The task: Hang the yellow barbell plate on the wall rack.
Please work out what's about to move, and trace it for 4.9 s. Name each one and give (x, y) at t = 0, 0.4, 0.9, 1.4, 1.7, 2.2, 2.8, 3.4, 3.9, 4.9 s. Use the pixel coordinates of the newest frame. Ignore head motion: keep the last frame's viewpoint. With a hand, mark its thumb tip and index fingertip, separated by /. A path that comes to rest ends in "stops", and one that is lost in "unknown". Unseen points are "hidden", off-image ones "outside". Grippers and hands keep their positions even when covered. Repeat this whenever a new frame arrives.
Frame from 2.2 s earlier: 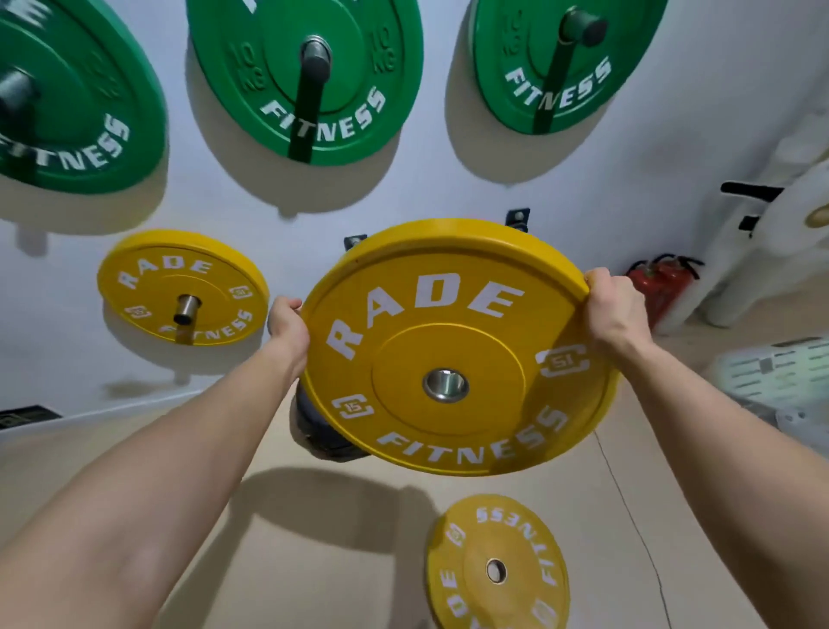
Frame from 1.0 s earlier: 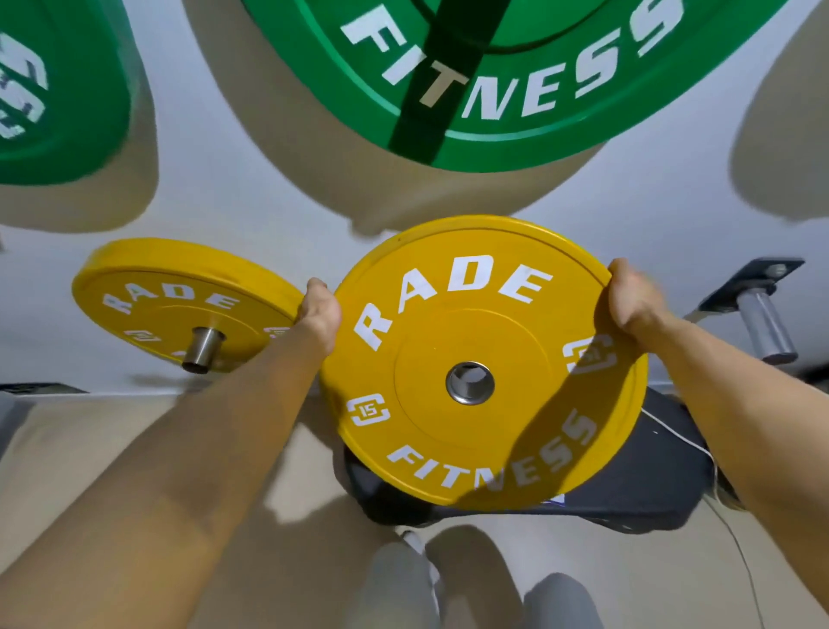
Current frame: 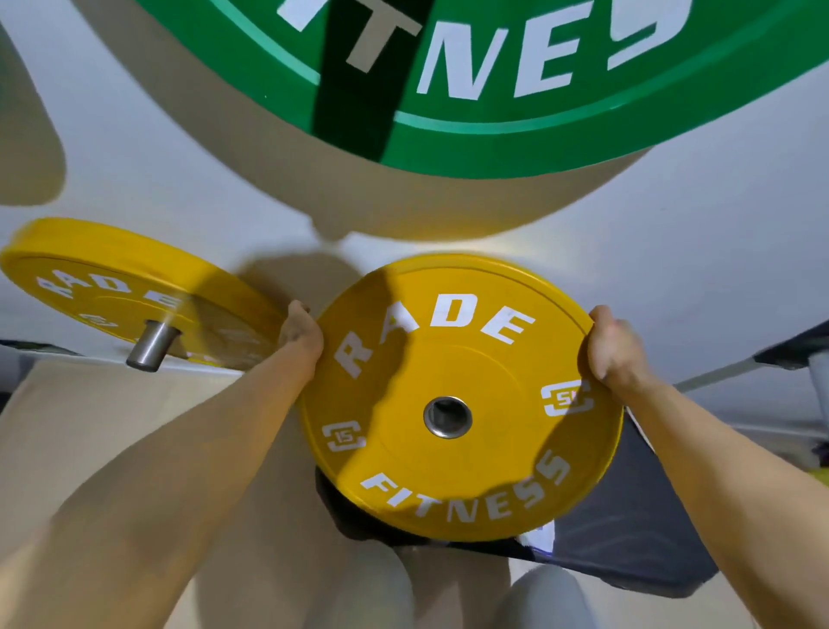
yellow 15 kg barbell plate: (456, 399) (459, 393) (456, 378) (447, 363) (447, 333) (452, 318) (450, 325) (448, 320) (452, 322) (471, 362)
left hand: (300, 301)/(318, 315) (295, 311)/(321, 319) (300, 350)/(313, 349) (320, 336)/(356, 340) (323, 324)/(355, 324) (318, 313)/(341, 330) (333, 316)/(339, 293) (311, 329)/(327, 286) (330, 319)/(345, 273) (375, 379)/(357, 354)
right hand: (596, 318)/(590, 329) (595, 314)/(586, 323) (611, 378)/(604, 372) (602, 335)/(620, 367) (590, 287)/(584, 307) (596, 296)/(597, 307) (526, 308)/(539, 252) (568, 333)/(581, 277) (571, 350)/(569, 310) (594, 396)/(620, 370)

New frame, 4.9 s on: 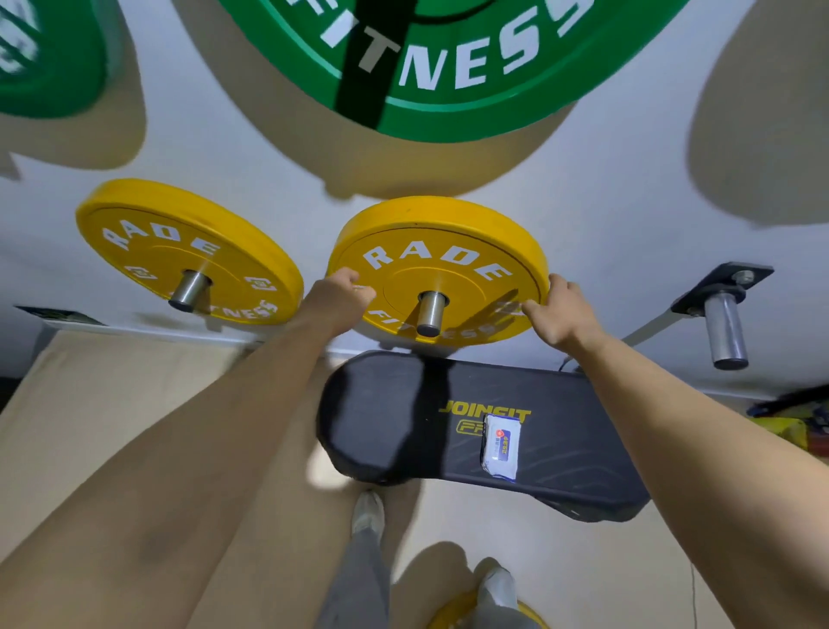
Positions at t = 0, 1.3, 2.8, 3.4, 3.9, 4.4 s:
yellow 15 kg barbell plate: (437, 272) (415, 266) stops
yellow 15 kg barbell plate: (482, 615) (482, 615) (482, 615) outside outside outside
left hand: (370, 291)/(357, 279) outside outside/(447, 623) (444, 597)/(452, 598) (456, 598)/(455, 609) outside
right hand: (522, 300)/(545, 289) outside outside (464, 594)/(470, 590) (467, 603)/(472, 594) outside

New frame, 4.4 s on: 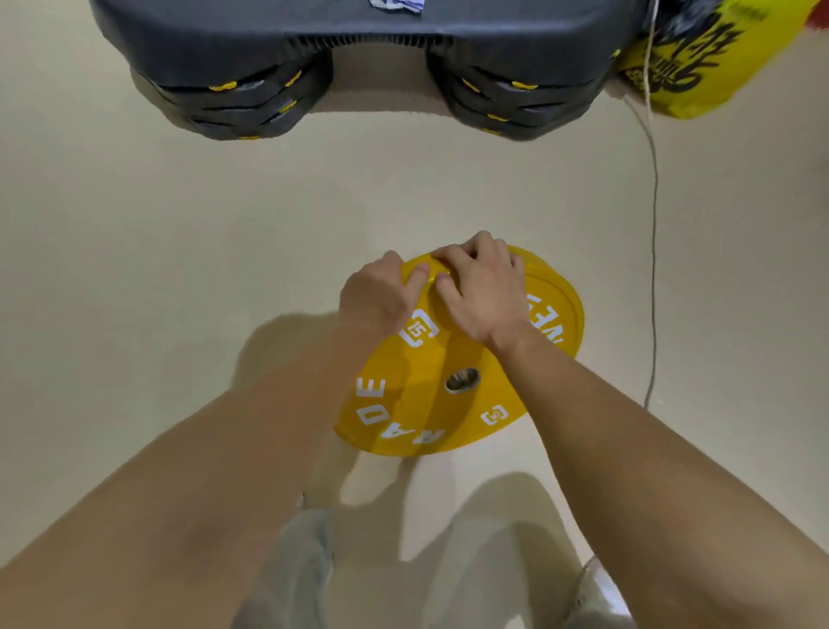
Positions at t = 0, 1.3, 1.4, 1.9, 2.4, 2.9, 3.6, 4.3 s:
yellow 15 kg barbell plate: (460, 357) (551, 404) (554, 393) (558, 366) (655, 397) hidden hidden hidden
left hand: (422, 258)/(396, 275) (405, 388)/(433, 398) (404, 372)/(430, 386) (419, 313)/(436, 318) (357, 247)/(390, 257) unknown
right hand: (441, 274)/(439, 256) (706, 378)/(687, 377) (717, 363)/(698, 375) (736, 307)/(698, 322) outside unknown

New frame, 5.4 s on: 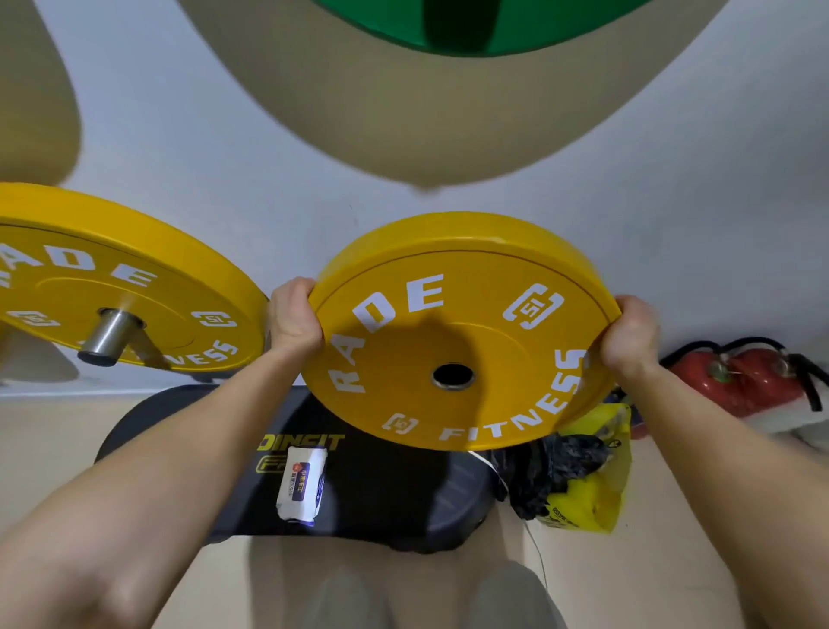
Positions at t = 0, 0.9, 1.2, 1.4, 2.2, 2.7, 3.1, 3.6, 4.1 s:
yellow 15 kg barbell plate: (457, 337) (458, 316) (459, 273) (460, 269) (456, 260) (451, 255) (452, 261) (456, 262) (460, 262)
left hand: (311, 295)/(318, 310) (313, 298)/(332, 311) (327, 257)/(347, 273) (329, 244)/(357, 263) (344, 267)/(343, 212) (365, 240)/(384, 192) (312, 290)/(323, 229) (319, 275)/(333, 230) (330, 271)/(333, 226)
right hand: (612, 318)/(597, 326) (618, 311)/(567, 308) (610, 266)/(558, 264) (606, 259)/(554, 263) (579, 275)/(582, 208) (538, 251)/(539, 191) (582, 270)/(579, 218) (594, 277)/(598, 230) (567, 272)/(592, 225)

